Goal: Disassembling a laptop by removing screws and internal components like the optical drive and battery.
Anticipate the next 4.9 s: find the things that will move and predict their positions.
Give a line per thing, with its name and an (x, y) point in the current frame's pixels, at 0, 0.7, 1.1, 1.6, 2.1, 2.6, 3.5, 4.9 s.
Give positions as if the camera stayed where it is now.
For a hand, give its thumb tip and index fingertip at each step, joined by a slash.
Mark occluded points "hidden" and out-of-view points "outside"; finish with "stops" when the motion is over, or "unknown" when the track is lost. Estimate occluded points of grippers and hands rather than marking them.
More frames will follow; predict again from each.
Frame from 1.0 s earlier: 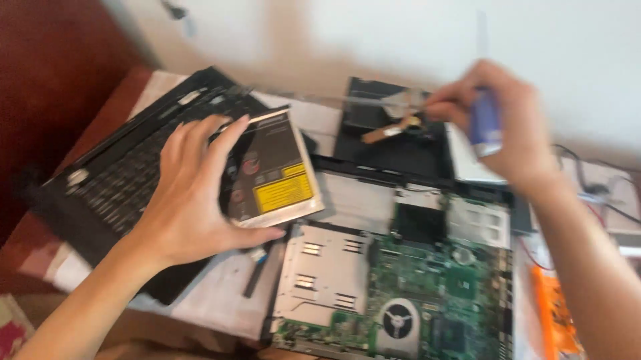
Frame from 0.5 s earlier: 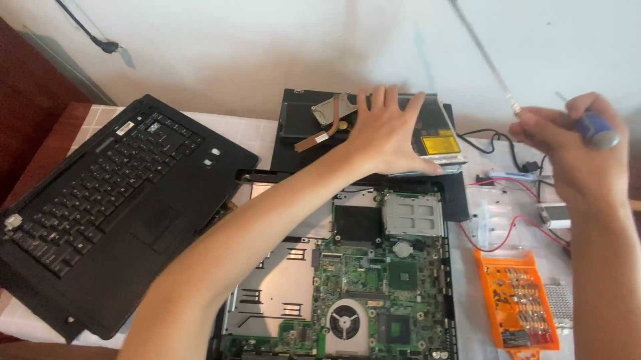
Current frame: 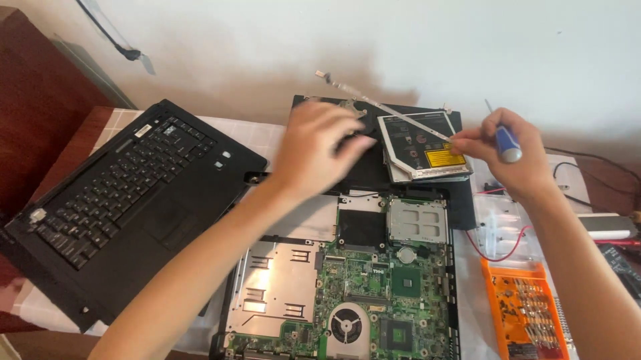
thin metal bracket strip: (386, 108) (390, 127) (395, 119) stops
blue-handled screwdriver: (504, 138) (482, 181) (459, 207) (480, 206) (477, 205) (474, 207) (490, 197) (521, 181)
laptop base with exposed motherboard: (340, 272) (341, 272) (353, 267) (351, 274) (346, 280) (350, 293) stops
left hand: (368, 138)/(362, 127) (253, 162)/(253, 155) (264, 163)/(266, 157) (275, 182)/(266, 171) (283, 188)/(272, 176) (283, 190)/(271, 187) (291, 184)/(291, 153) (281, 167)/(281, 145)
right hand: (461, 145)/(489, 138) (439, 173)/(468, 174) (429, 195)/(442, 186) (462, 179)/(470, 178) (460, 174)/(471, 179) (446, 175)/(455, 179) (462, 169)/(450, 175) (495, 168)/(499, 167)

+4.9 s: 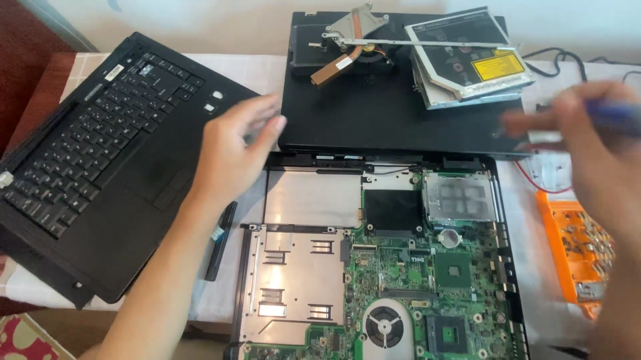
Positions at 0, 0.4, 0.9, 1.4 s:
blue-handled screwdriver: (601, 115) (552, 122) (619, 112) (493, 125)
left hand: (280, 124)/(277, 95) (304, 145)/(296, 109) (308, 145)/(295, 106) (435, 174)/(437, 153)
right hand: (564, 100)/(568, 98) (528, 122)/(544, 126) (576, 92)/(564, 97) (457, 136)/(473, 155)

